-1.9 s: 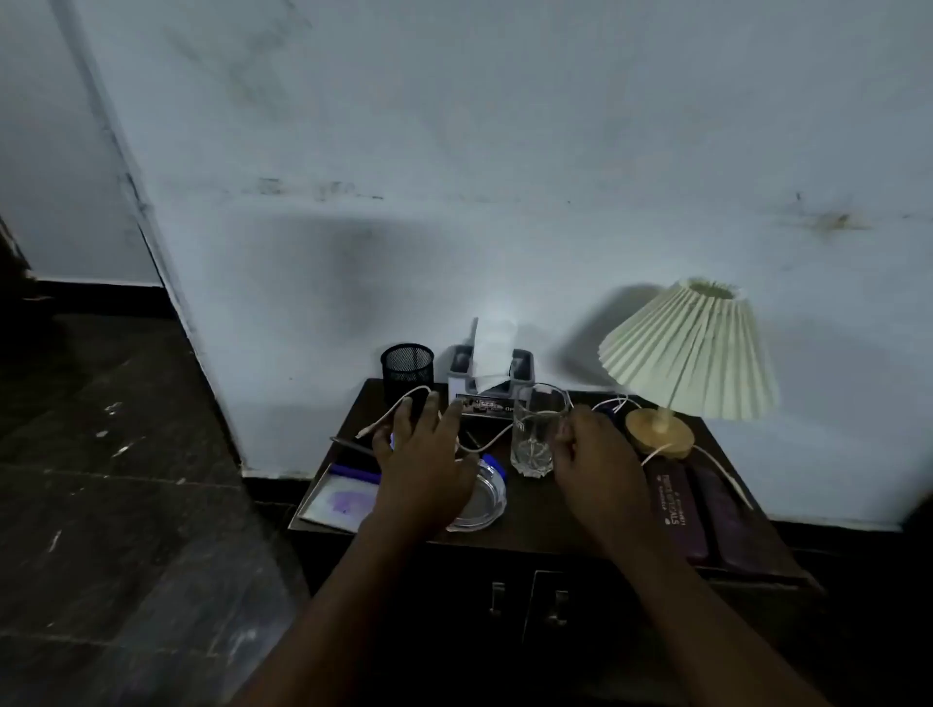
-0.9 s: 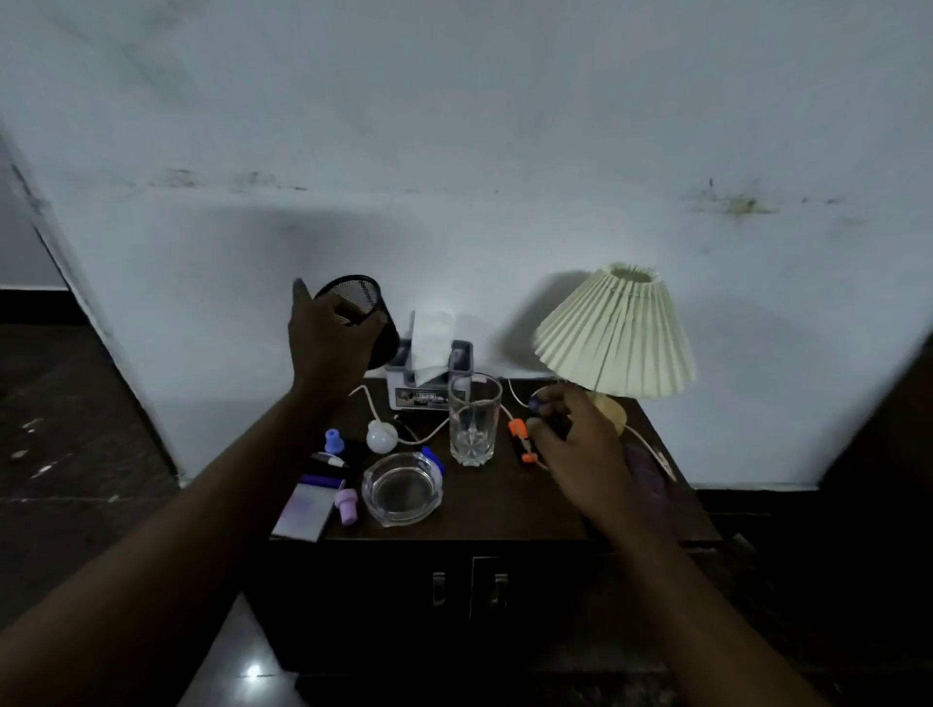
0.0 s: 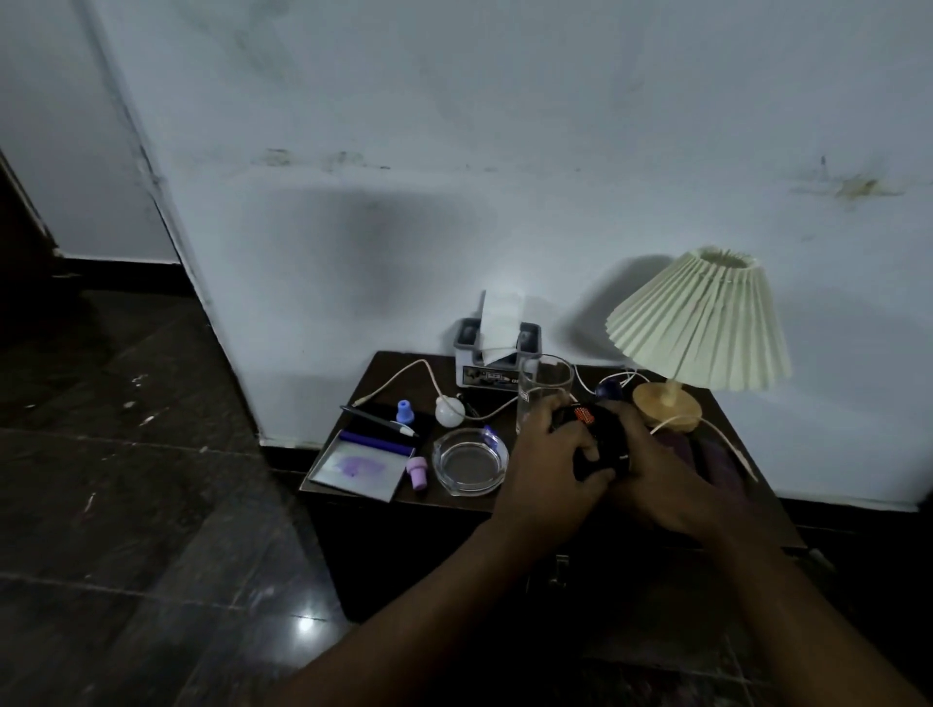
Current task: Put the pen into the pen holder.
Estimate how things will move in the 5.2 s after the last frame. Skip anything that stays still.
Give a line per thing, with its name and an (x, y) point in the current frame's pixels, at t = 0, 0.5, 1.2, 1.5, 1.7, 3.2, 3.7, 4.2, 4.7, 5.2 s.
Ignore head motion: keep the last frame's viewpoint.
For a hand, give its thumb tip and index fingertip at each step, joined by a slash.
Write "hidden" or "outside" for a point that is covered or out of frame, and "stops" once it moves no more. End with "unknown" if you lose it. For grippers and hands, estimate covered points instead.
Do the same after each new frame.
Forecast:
black mesh pen holder: (595, 440) (576, 455) (575, 461) (575, 461) (575, 461) (575, 461) (575, 461) (575, 461) (576, 456) (546, 450)
black pen with white end: (379, 421) (402, 429) (575, 393) (637, 385) (604, 415) (612, 469) stops
pen with blue cap: (495, 433) (495, 433) (495, 433) (495, 433) (495, 433) (596, 404) (587, 443) (644, 456) stops
left hand: (608, 472)/(591, 456) (390, 404)/(381, 394) (557, 426)/(548, 412) (521, 357)/(519, 335) (470, 375)/(476, 369) (565, 404)/(578, 379) (389, 413)/(383, 408) (534, 405)/(525, 389) (610, 472)/(569, 387) (562, 472)/(539, 398)
right hand: (590, 496)/(593, 419) (572, 459)/(600, 394) (579, 383)/(577, 366) (645, 350)/(641, 355) (602, 389)/(609, 389) (604, 373)/(605, 353) (614, 404)/(605, 388) (682, 418)/(670, 410) (678, 455)/(649, 439) (789, 443)/(779, 451)

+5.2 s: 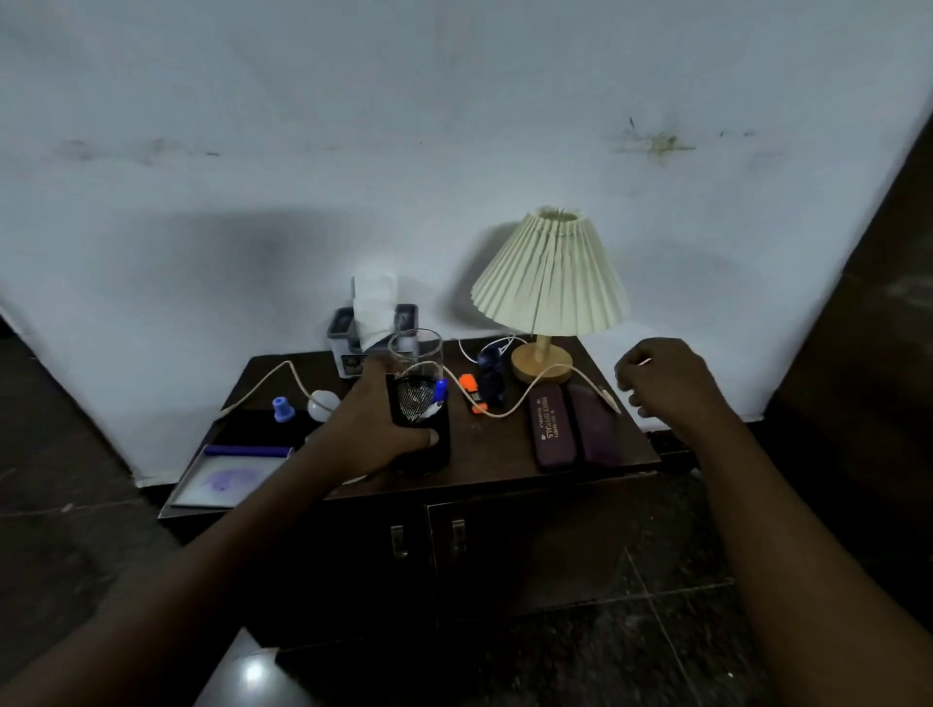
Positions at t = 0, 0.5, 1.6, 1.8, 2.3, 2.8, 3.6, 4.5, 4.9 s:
black mesh pen holder: (418, 420) (395, 437) (213, 415) (217, 416) (236, 414) (238, 414) (260, 417) (340, 430) (353, 434)
pair of black pens: hidden hidden hidden hidden hidden hidden hidden (286, 350) (254, 418)
clear drinking glass: (415, 359) (415, 359) (396, 385) (425, 380) (364, 379) (292, 374) stops
left hand: (435, 438)/(404, 371) (433, 456)/(369, 382) (248, 408)/(121, 352) (261, 411)/(140, 353) (282, 410)/(169, 347) (279, 415)/(170, 348) (297, 424)/(205, 348) (375, 461)/(276, 345) (388, 462)/(292, 344)
right hand: (627, 372)/(622, 380) (531, 374)/(533, 376) (429, 394)/(441, 380) (467, 389)/(478, 374) (421, 390)/(428, 376) (450, 388)/(446, 399) (417, 427)/(420, 405) (464, 323)/(451, 332) (391, 376)/(379, 370)

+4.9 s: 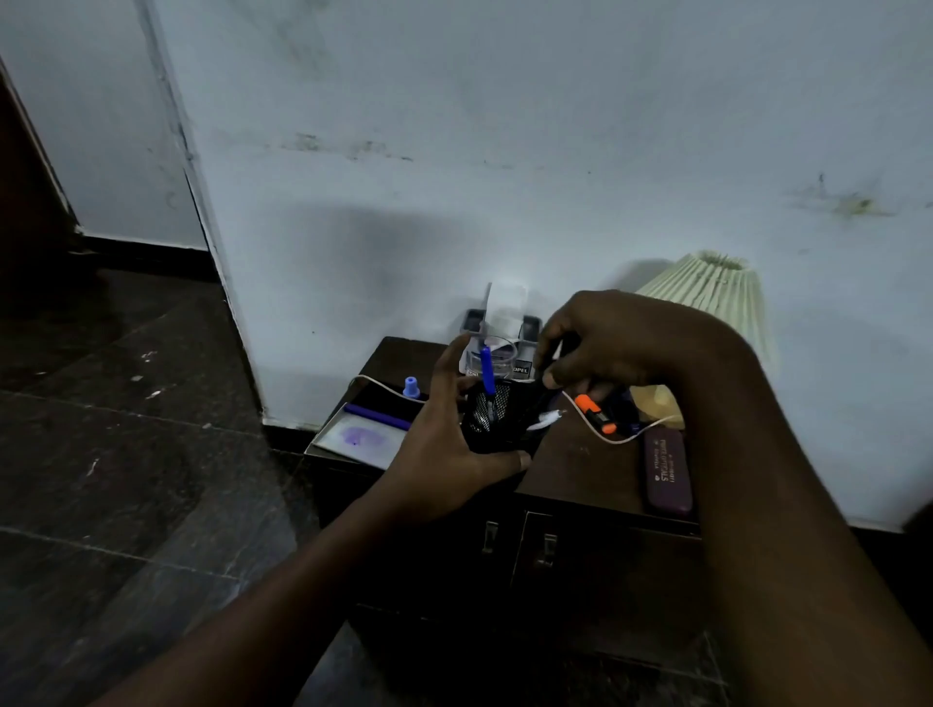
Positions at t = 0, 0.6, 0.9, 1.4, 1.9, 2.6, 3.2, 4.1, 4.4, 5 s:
black mesh pen holder: (500, 426) (492, 419) (488, 415) (482, 416) (486, 424) (485, 426) (473, 419) (464, 416) stops
black pen with white end: (539, 423) (539, 423) (539, 423) (539, 423) (513, 362) (512, 373) (438, 313) stops
pen with blue cap: (487, 373) (504, 380) (502, 345) (492, 376) (421, 311) stops
pair of black pens: (539, 391) (509, 385) stops
orange and black highlighter: (596, 414) (596, 414) (596, 414) (596, 414) (596, 414) (596, 414) (596, 414) (565, 341) (496, 354) (488, 404)
left hand: (525, 459)/(467, 335) (518, 452)/(493, 373) (513, 446)/(474, 361) (519, 438)/(464, 363) (514, 445)/(474, 370) (515, 441)/(468, 363) (504, 436)/(459, 359) (497, 432)/(448, 358) stops
right hand: (546, 382)/(536, 374) (500, 363)/(488, 354) (519, 305)/(515, 307) (503, 371)/(503, 359) (535, 352)/(511, 337) (533, 326)/(519, 300) (589, 335)/(581, 333) (566, 338)/(560, 309) (504, 365)/(499, 319) (491, 401)/(482, 385)

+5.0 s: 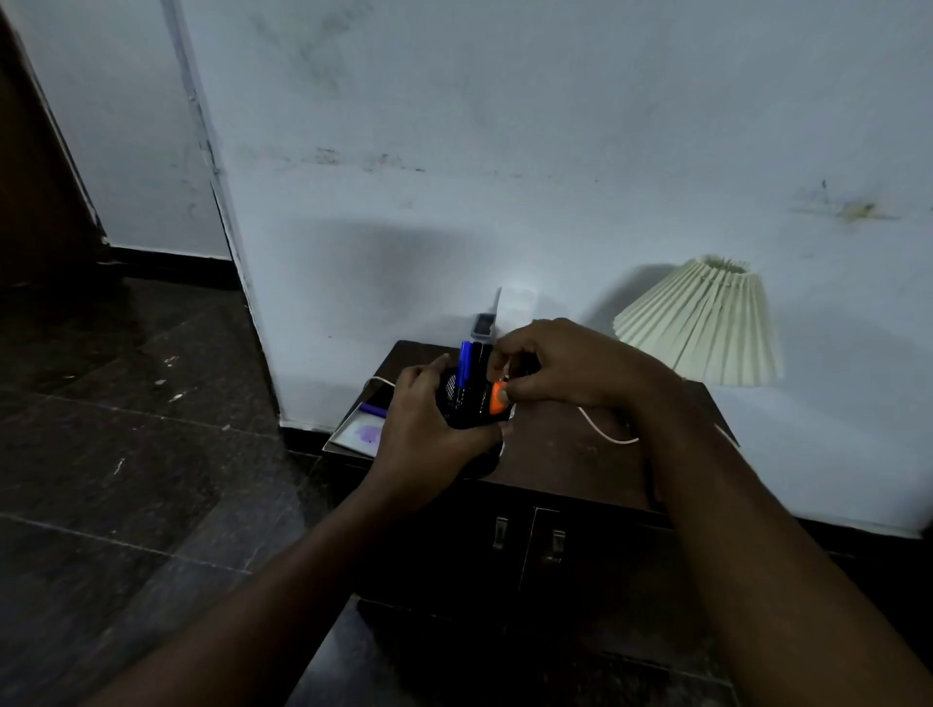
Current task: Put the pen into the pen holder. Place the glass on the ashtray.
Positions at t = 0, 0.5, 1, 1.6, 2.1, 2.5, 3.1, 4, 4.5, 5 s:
black mesh pen holder: (474, 417) (444, 380) (413, 343) (432, 342) stops
orange and black highlighter: (497, 399) (443, 335) stops
clear drinking glass: (498, 383) (498, 383) (498, 383) (498, 383) (498, 382) (523, 359) (505, 397) (513, 390) stops
glass ashtray: hidden (470, 437) (470, 437) (470, 437) (470, 437) (478, 435) (508, 432) stops
left hand: (508, 427)/(459, 355) (479, 384)/(416, 297) (438, 345)/(380, 289) (448, 343)/(401, 300) (472, 379)/(462, 385) (479, 466)/(479, 452) (518, 458)/(492, 396) (457, 401)/(448, 385) (308, 569)/(306, 550) (310, 594)/(311, 595)
right hand: (501, 397)/(492, 383) (529, 355)/(515, 354) (534, 368)/(528, 374) (537, 368)/(533, 376) (501, 384)/(499, 344) (515, 364)/(532, 359) (505, 410)/(520, 402) (509, 384)/(518, 341) (443, 390)/(439, 381) (454, 399)/(448, 392)

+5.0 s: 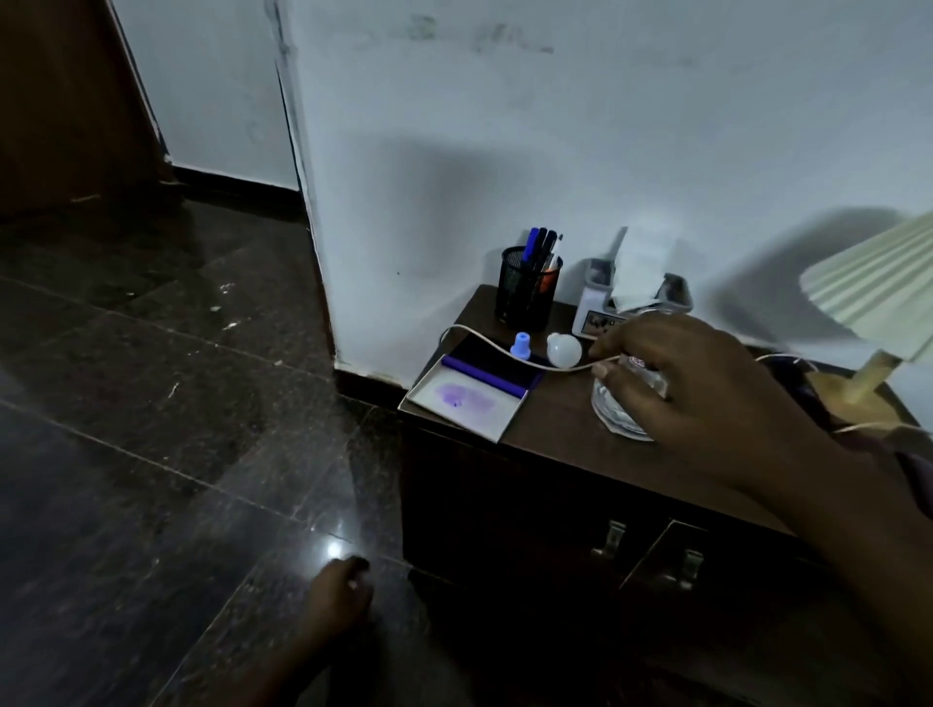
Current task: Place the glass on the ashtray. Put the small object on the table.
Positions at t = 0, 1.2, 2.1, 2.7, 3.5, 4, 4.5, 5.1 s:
small pink stamp: hidden (645, 459) (681, 465) stops
purple ink pad with white lid: (475, 389) (475, 389) (458, 395) (466, 419) (497, 411) stops
white light bulb: (563, 350) (563, 350) (563, 350) (563, 350) (563, 350) (563, 350) (573, 353) (564, 409)
left hand: (365, 564)/(366, 563) (572, 338)/(575, 330) (607, 406)/(560, 400) (499, 470)/(421, 364) (512, 410)/(485, 365) (569, 356)/(550, 302) (590, 370)/(586, 343) (593, 445)/(577, 377)
right hand: (602, 366)/(590, 356) (657, 458)/(641, 441) (701, 430)/(691, 421) (575, 420)/(572, 410) (543, 427)/(544, 390) (783, 239)/(780, 183) outside/(925, 267) outside

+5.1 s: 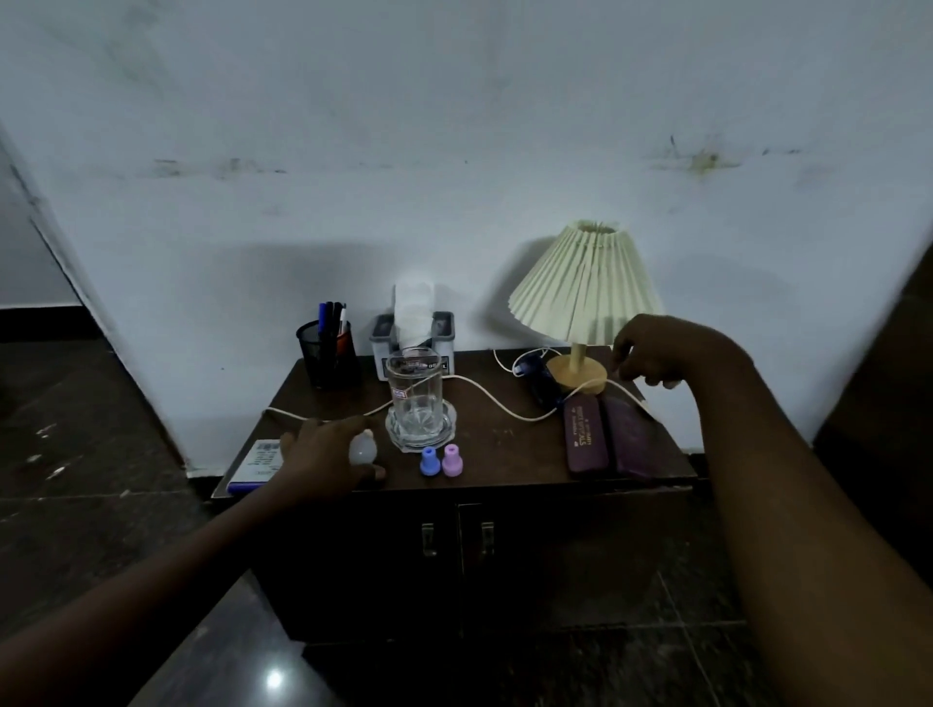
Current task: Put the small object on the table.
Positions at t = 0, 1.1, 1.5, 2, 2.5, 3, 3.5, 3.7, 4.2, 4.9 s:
left hand: (386, 469)/(370, 418) (356, 385)/(344, 395) (430, 335)/(416, 296) (412, 326)/(423, 299) (404, 310)/(415, 252) (403, 337)/(383, 305) (414, 344)/(389, 304) (417, 344)/(399, 297) (419, 336)/(407, 318) (403, 326)/(404, 313)
right hand: (628, 378)/(626, 376) (615, 389)/(613, 390) (548, 351)/(555, 340) (501, 334)/(498, 328) (416, 326)/(422, 295) (417, 312)/(413, 315) (424, 336)/(420, 328) (422, 325)/(420, 312) (430, 304)/(424, 298) (422, 335)/(420, 332)

